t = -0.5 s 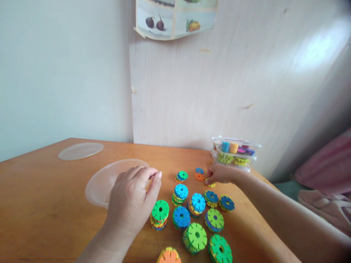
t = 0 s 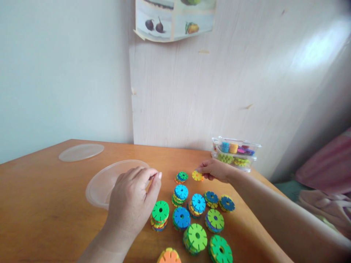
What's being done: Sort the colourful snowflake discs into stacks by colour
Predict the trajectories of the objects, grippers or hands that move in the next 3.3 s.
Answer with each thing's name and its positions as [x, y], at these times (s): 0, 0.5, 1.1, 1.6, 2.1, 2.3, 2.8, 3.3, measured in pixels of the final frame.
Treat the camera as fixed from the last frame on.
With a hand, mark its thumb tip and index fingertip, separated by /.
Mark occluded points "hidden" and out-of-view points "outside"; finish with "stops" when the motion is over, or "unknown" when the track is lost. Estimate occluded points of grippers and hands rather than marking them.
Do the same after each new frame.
yellow snowflake disc: [197, 175] [183, 174] [183, 174] [183, 174] hidden hidden hidden hidden
orange snowflake disc: [199, 178] [199, 178] [198, 178] [188, 171] [184, 174] stops
blue snowflake disc: [199, 171] [199, 171] [199, 171] [199, 171] [199, 171] [199, 171] [197, 170] [210, 185]
right hand: [195, 172]/[201, 174] [185, 171]/[188, 172] [199, 182]/[204, 178] [190, 170]/[194, 170] [191, 168]/[193, 169] [197, 170]/[200, 169] [195, 169]/[200, 169] [208, 182]/[210, 181]

